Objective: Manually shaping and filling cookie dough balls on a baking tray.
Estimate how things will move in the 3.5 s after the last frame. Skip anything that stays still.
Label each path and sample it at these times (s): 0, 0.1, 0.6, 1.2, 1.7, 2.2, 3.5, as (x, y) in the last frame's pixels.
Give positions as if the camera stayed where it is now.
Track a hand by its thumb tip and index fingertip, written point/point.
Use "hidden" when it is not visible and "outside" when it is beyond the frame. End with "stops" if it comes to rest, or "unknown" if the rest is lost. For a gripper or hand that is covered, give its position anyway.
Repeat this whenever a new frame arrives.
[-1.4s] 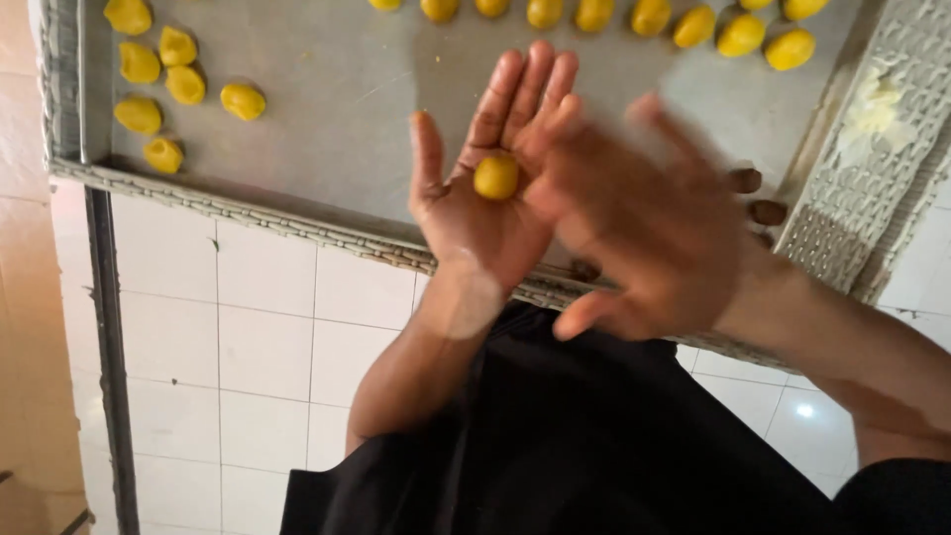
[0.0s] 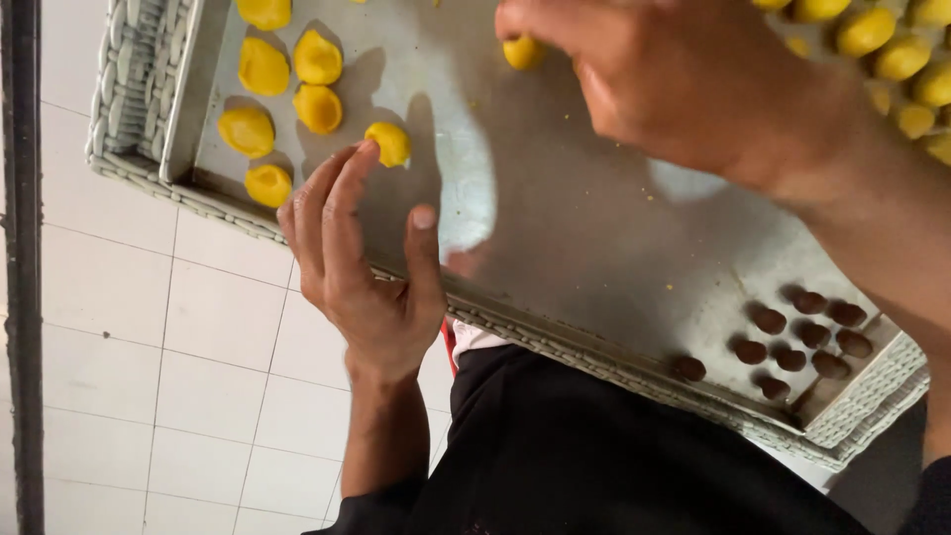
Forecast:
smooth yellow dough ball: (522, 51) (527, 60) (694, 53) stops
yellow dough piece: (388, 143) (388, 143) (409, 164) (792, 257) outside outside hidden
left hand: (420, 206)/(372, 148) (409, 193)/(370, 137) (434, 164)/(412, 147) (688, 256)/(776, 202) (862, 301)/(922, 268) outside (929, 306)/outside
right hand: (565, 36)/(517, 42) (574, 39)/(529, 51) (492, 163)/(453, 139) (765, 272)/(803, 223) outside outside outside

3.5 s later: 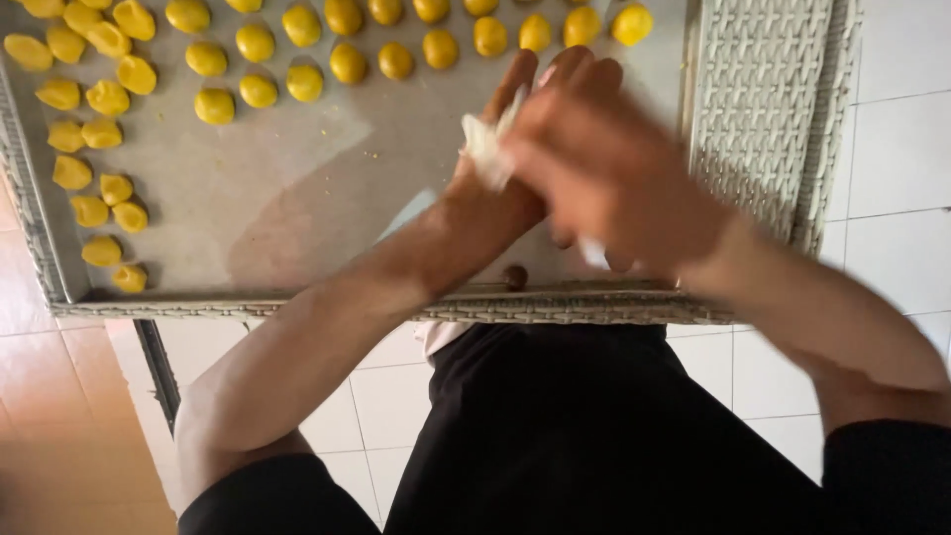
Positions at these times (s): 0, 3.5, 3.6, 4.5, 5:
yellow dough piece: hidden hidden (416, 220) (432, 269) (395, 274)
left hand: (575, 143)/(587, 104) (375, 260)/(374, 252) (398, 252)/(369, 231) (347, 227)/(469, 129) (324, 232)/(450, 172)
right hand: (518, 155)/(487, 151) (497, 181)/(507, 167) (451, 212)/(470, 180) (436, 260)/(462, 194) (431, 292)/(423, 193)

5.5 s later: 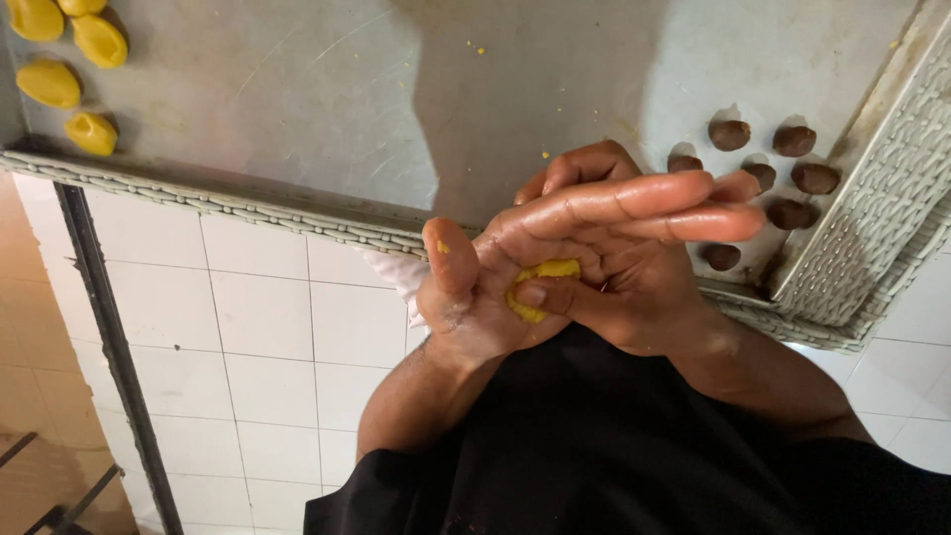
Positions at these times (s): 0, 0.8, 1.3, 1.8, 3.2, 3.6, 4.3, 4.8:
yellow dough piece: (541, 287) (540, 278) (543, 276) (559, 288) (555, 298) (556, 296) (556, 304) (551, 297)
left hand: (470, 211)/(629, 188) (437, 228)/(671, 213) (449, 200)/(675, 208) (477, 212)/(698, 241) (396, 365)/(666, 276) (349, 371)/(664, 269) (360, 409)/(665, 270) (359, 388)/(643, 242)
right hand: (529, 294)/(536, 205) (561, 271)/(563, 178) (550, 261)/(569, 178) (545, 277)/(555, 227) (538, 330)/(532, 211) (569, 336)/(552, 229) (547, 308)/(569, 230) (558, 286)/(562, 206)

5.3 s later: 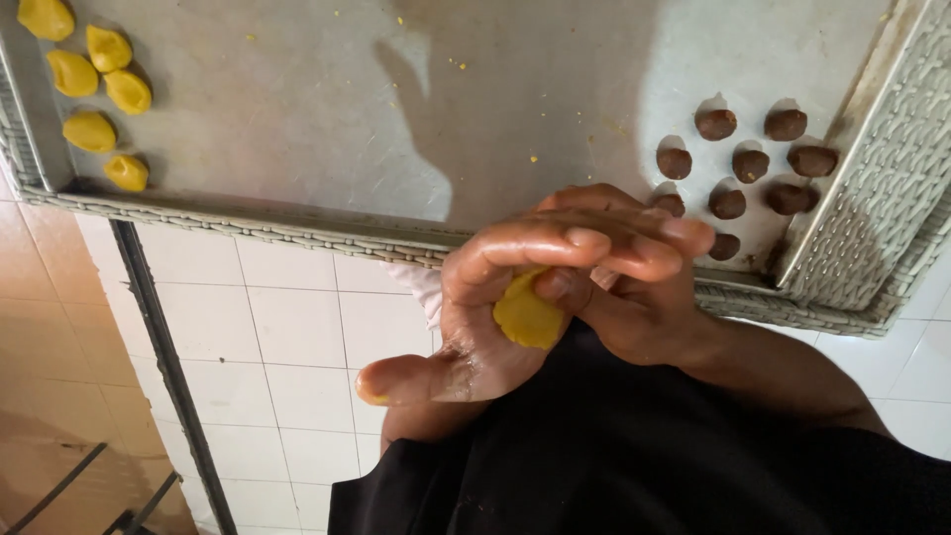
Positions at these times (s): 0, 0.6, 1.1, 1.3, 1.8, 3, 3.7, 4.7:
yellow dough piece: (530, 309) (542, 315) (505, 261) (507, 246) (560, 240) (551, 231) (552, 219) (590, 199)
brown filling ball: (715, 123) (715, 123) (715, 123) (699, 138) hidden (559, 244) hidden hidden
left hand: (352, 405)/(600, 261) (422, 361)/(614, 258) (327, 261)/(504, 141) (345, 213)/(516, 117) (432, 170)/(628, 87) (448, 164)/(575, 99) (451, 170)/(560, 106) (498, 182)/(568, 94)
right hand: (553, 288)/(551, 216) (545, 296)/(553, 225) (683, 156)/(715, 114) (703, 157)/(694, 120) (578, 265)/(608, 251) (562, 266)/(572, 258) (563, 252)/(568, 228) (583, 235)/(588, 166)

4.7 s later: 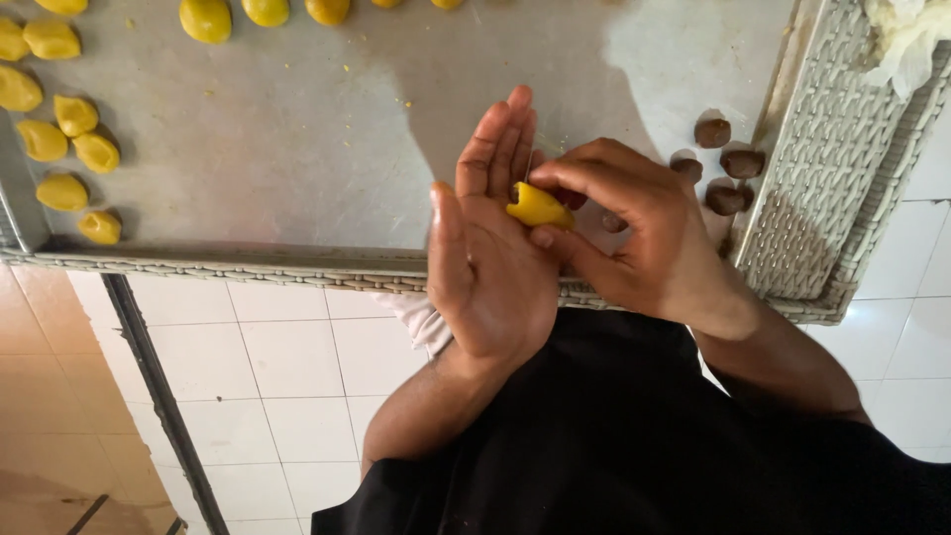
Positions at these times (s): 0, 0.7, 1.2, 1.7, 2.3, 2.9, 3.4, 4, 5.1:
yellow dough piece: (539, 207) (598, 203) (591, 201) (601, 189) (594, 181) (598, 207) stops
left hand: (444, 199)/(505, 111) (598, 234)/(592, 175) (603, 233)/(582, 179) (600, 218)/(584, 177) (584, 200)/(578, 168) (580, 210)/(588, 178) (599, 233)/(592, 196) (576, 214)/(581, 180) (613, 234)/(595, 193)
right hand: (539, 241)/(534, 175) (657, 186)/(593, 169) (592, 223)/(598, 166) (609, 218)/(648, 156) (604, 197)/(630, 176) (614, 220)/(653, 212) (627, 244)/(676, 204) (590, 232)/(636, 219) (601, 238)/(648, 228)

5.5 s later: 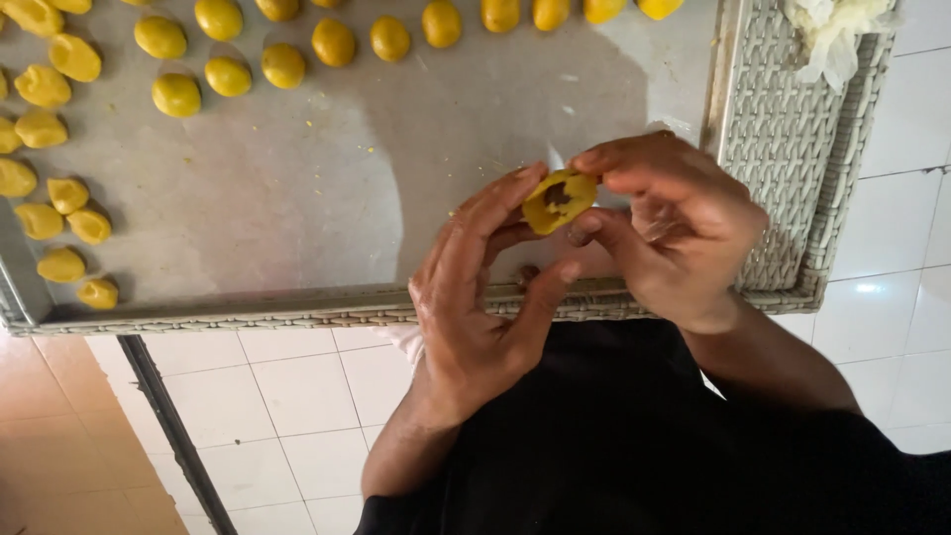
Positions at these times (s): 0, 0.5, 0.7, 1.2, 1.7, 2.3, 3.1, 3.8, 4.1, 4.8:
yellow dough piece: (559, 201) (557, 214) (555, 209) (552, 213) (555, 216) (552, 221) (561, 223) (555, 219) stops
brown filling ball: (556, 193) (558, 211) (553, 205) (550, 207) (554, 215) hidden hidden hidden hidden hidden
left hand: (575, 262)/(530, 178) (548, 237)/(522, 214) (547, 232)/(526, 212) (548, 233)/(528, 198) (555, 241)/(534, 224) (550, 241)/(536, 203) (539, 234)/(533, 190) (555, 242)/(544, 189) (556, 242)/(537, 187) (559, 238)/(543, 207)
right hand: (577, 224)/(607, 179) (569, 238)/(596, 186) (558, 229)/(593, 181) (552, 250)/(581, 185) (552, 237)/(581, 198) (553, 248)/(585, 213) (552, 258)/(593, 204) (558, 245)/(596, 202) (559, 253)/(602, 197) (562, 237)/(604, 208)

